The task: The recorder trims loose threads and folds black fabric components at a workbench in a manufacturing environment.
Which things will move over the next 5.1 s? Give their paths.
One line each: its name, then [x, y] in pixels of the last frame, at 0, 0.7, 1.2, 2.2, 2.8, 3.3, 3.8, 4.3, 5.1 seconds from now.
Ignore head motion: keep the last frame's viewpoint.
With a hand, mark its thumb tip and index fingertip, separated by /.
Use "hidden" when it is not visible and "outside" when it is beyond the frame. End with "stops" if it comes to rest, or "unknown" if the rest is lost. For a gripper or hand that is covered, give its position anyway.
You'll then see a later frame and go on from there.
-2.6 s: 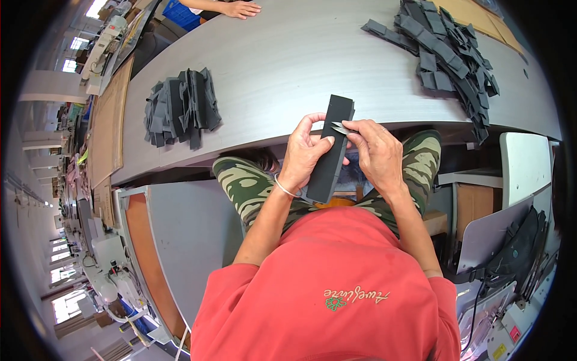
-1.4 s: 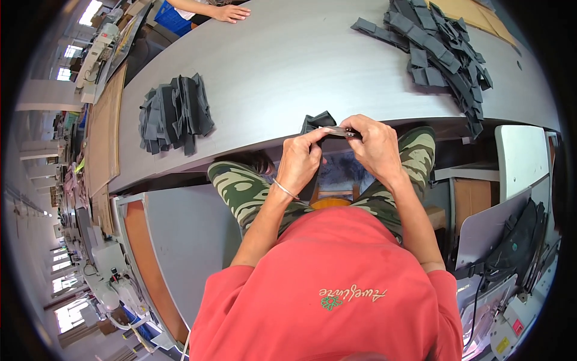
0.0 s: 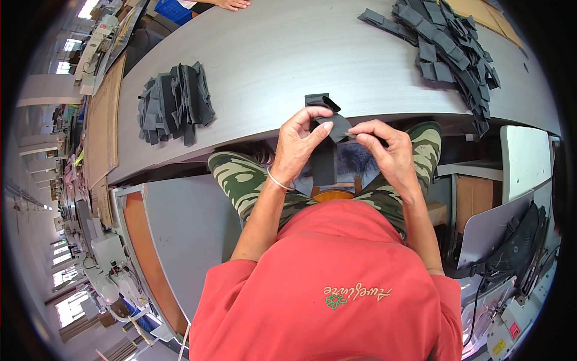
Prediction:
thread snips with a neon yellow cord: [361, 137] [359, 141] [350, 131] [362, 128] [377, 120] [422, 112] [370, 123] [372, 113] [372, 114]
black fabric strap: [326, 128] [326, 129] [332, 127] [326, 131] [326, 132] [327, 129] [339, 136] [337, 136] [334, 139]
left hand: [331, 125]/[330, 115] [323, 130]/[323, 104] [334, 143]/[337, 104] [334, 129]/[331, 106] [326, 125]/[331, 109] [328, 131]/[323, 118] [340, 133]/[336, 107] [326, 115]/[331, 128] [326, 117]/[329, 134]
right hand: [358, 138]/[353, 131] [360, 142]/[354, 133] [349, 132]/[344, 124] [356, 130]/[352, 121] [361, 123]/[366, 100] [404, 104]/[408, 96] [354, 125]/[354, 111] [360, 119]/[362, 104] [367, 118]/[365, 107]

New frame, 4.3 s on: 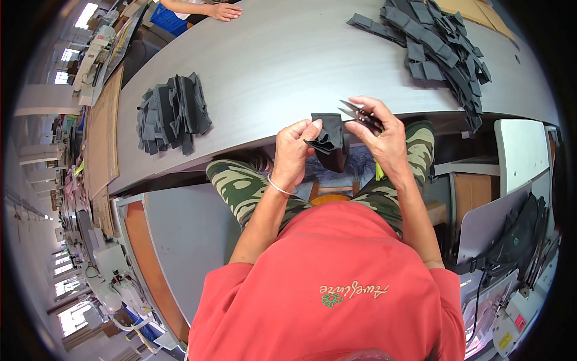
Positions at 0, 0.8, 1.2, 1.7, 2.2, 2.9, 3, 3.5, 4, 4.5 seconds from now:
thread snips with a neon yellow cord: [362, 116] [362, 117] [343, 124] [344, 126] [375, 112] [349, 126] [348, 130] [339, 140] [381, 116] [338, 139]
black fabric strap: [329, 140] [326, 143] [330, 143] [331, 145] [308, 110] [298, 112] [296, 111] [298, 109] [293, 118] [302, 117]
left hand: [318, 120]/[323, 132] [318, 122]/[321, 139] [322, 127]/[318, 147] [325, 130]/[323, 147] [314, 129]/[307, 117] [309, 130]/[301, 129] [308, 129]/[299, 128] [311, 131]/[302, 131] [298, 131]/[290, 136] [305, 134]/[300, 136]
right hand: [351, 122]/[352, 108] [357, 121]/[355, 110] [344, 129]/[342, 117] [345, 128]/[343, 121] [366, 114]/[364, 99] [345, 132]/[344, 118] [345, 137]/[343, 123] [336, 143]/[323, 126] [380, 120]/[374, 95] [341, 143]/[336, 132]

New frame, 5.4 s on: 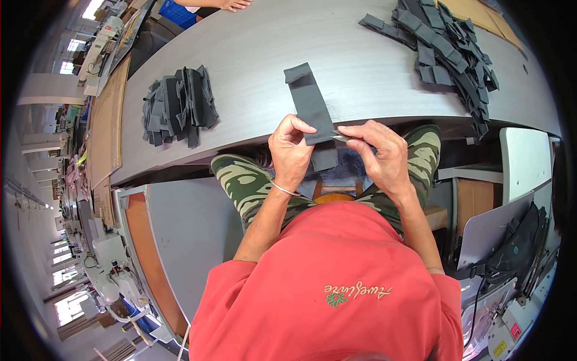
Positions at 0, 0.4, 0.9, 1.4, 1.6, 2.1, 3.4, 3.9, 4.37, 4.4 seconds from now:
thread snips with a neon yellow cord: [348, 138] [354, 143] [362, 135] [349, 141] [352, 137] [359, 147] [360, 148] [359, 125] [350, 123] [352, 122]
black fabric strap: [312, 114] [312, 113] [308, 114] [314, 117] [316, 118] [329, 121] [330, 125] [319, 110] [328, 115] [327, 115]
left hand: [315, 130]/[310, 132] [320, 131]/[312, 133] [312, 130]/[307, 132] [318, 133]/[312, 135] [318, 132]/[313, 135] [330, 135]/[310, 118] [310, 123]/[330, 127] [315, 122]/[316, 109] [323, 130]/[325, 119] [324, 131]/[327, 120]
right hand: [350, 142]/[344, 129] [345, 144]/[336, 128] [362, 138]/[356, 124] [353, 144]/[346, 132] [353, 142]/[348, 130] [340, 153]/[343, 145] [348, 152]/[346, 141] [349, 133]/[349, 114] [351, 128]/[350, 117] [352, 127]/[352, 115]

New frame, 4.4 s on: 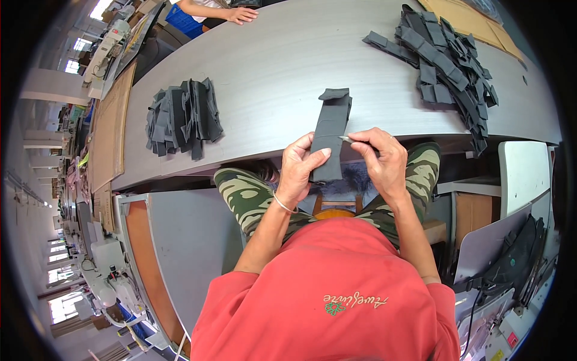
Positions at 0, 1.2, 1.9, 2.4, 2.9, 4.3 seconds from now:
thread snips with a neon yellow cord: [353, 142] [358, 143] [369, 131] [354, 137] [358, 145] [368, 139]
black fabric strap: [330, 134] [342, 124] [348, 122] [327, 131] [329, 132] [345, 127]
left hand: [326, 149]/[329, 138] [341, 160]/[339, 151] [346, 151]/[331, 117] [332, 123]/[318, 109] [332, 120]/[318, 110] [351, 117]/[332, 114]
right hand: [354, 146]/[354, 135] [355, 148]/[350, 139] [352, 135]/[357, 113] [342, 143]/[340, 132] [348, 143]/[355, 146] [369, 143]/[369, 136]

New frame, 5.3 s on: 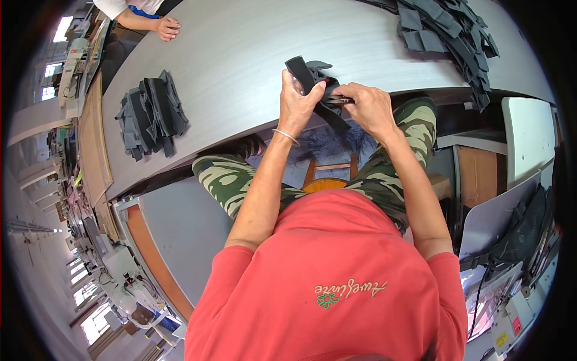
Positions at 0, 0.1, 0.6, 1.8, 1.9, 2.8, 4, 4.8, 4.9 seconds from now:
thread snips with a neon yellow cord: [339, 100] [339, 98] [367, 94] [340, 104] [339, 103] [331, 102] [356, 115] [306, 109] [308, 114]
black fabric strap: [317, 90] [317, 91] [318, 92] [317, 93] [316, 93] [315, 90] [266, 118] [283, 106] [286, 109]
left hand: [322, 81]/[304, 72] [323, 82]/[306, 73] [323, 82]/[304, 76] [323, 85]/[308, 73] [322, 85]/[307, 74] [321, 85]/[306, 75] [283, 94]/[266, 83] [286, 114]/[275, 89] [283, 111]/[274, 89]
right hand: [347, 104]/[339, 93] [348, 102]/[339, 92] [361, 95]/[365, 86] [343, 104]/[341, 98] [339, 103]/[337, 99] [330, 105]/[334, 100] [343, 122]/[342, 97] [302, 123]/[305, 94] [297, 125]/[301, 98]

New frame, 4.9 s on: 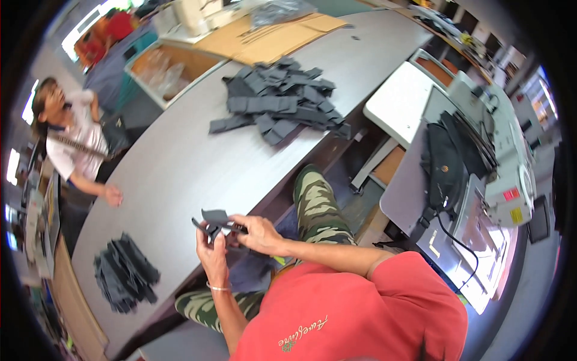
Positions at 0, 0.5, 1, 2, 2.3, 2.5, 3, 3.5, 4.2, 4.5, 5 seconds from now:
thread snips with a neon yellow cord: [236, 227] [259, 229] [251, 229] [253, 222] [267, 191] [278, 167] [294, 101] [278, 108] [264, 190] [265, 204] [267, 172]
black fabric strap: [215, 226] [215, 242] [228, 237] [174, 253] [111, 271] [132, 259] [142, 249] stops
black fabric strap: [262, 105] [262, 105] [262, 105] [262, 105] [262, 105] [262, 105] [262, 105] [257, 113] [260, 155] [260, 170] [220, 185]
left hand: [219, 233]/[207, 221] [193, 233]/[196, 211] [201, 230]/[210, 213] [177, 232]/[180, 221] [118, 250]/[101, 243] [122, 249]/[107, 250] [144, 246]/[139, 237] [170, 254]/[162, 246] [220, 169]/[229, 158] [274, 172]/[257, 152] [207, 178]/[224, 167]
right hand: [233, 238]/[227, 220] [251, 246]/[252, 249] [241, 241]/[243, 246] [247, 231]/[243, 231] [262, 201]/[259, 200] [273, 174]/[268, 169] [290, 113]/[291, 89] [270, 125]/[273, 109] [257, 194]/[258, 191] [267, 209]/[266, 204] [265, 178]/[260, 164]

